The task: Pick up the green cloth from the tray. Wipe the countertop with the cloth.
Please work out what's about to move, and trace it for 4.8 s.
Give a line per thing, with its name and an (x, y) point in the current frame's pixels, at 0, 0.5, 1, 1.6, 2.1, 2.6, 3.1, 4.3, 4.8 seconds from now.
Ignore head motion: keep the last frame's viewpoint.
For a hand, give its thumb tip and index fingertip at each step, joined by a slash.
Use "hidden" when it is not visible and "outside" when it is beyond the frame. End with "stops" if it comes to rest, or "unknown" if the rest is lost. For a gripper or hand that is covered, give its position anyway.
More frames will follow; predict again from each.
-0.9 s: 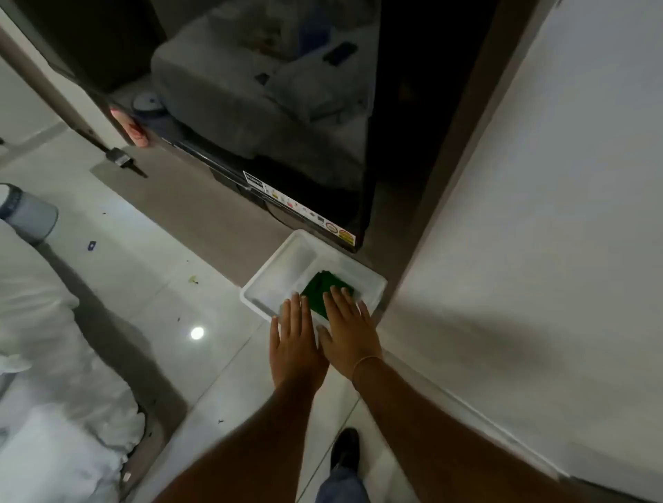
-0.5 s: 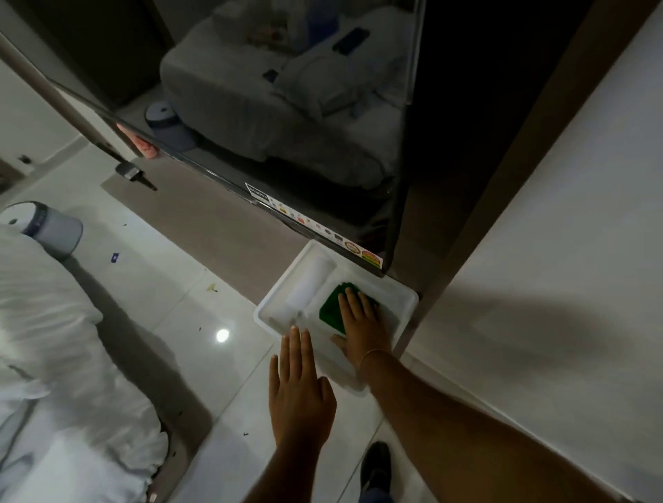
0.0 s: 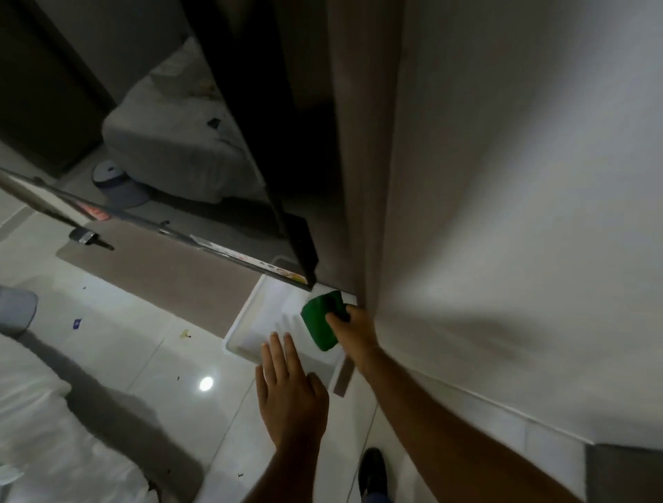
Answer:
green cloth: (324, 320) (585, 456) outside hidden hidden hidden hidden hidden hidden
left hand: (313, 376)/(287, 340) (563, 452)/(550, 393) outside outside outside outside outside outside outside
right hand: (327, 319)/(328, 324) (615, 445)/(579, 432) outside unknown

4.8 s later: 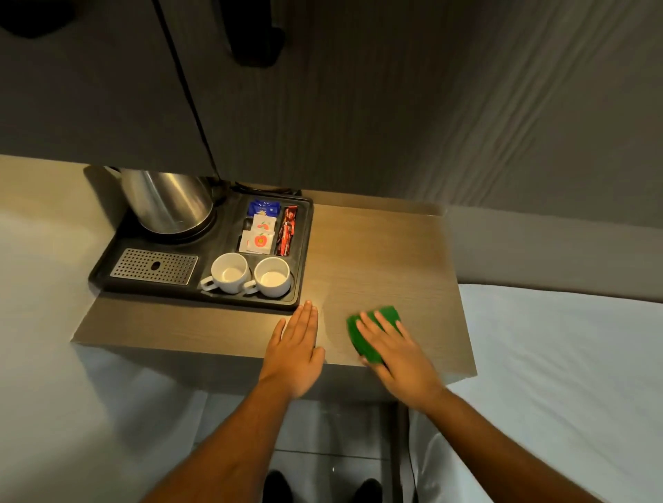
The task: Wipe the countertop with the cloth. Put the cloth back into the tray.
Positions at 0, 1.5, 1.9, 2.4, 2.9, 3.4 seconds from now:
green cloth: (374, 333) (257, 327) (65, 450) outside hidden outside
left hand: (318, 344)/(312, 305) (226, 373)/(203, 332) outside unknown
right hand: (366, 358)/(360, 321) (257, 343)/(252, 311) (78, 465)/(57, 430) outside unknown

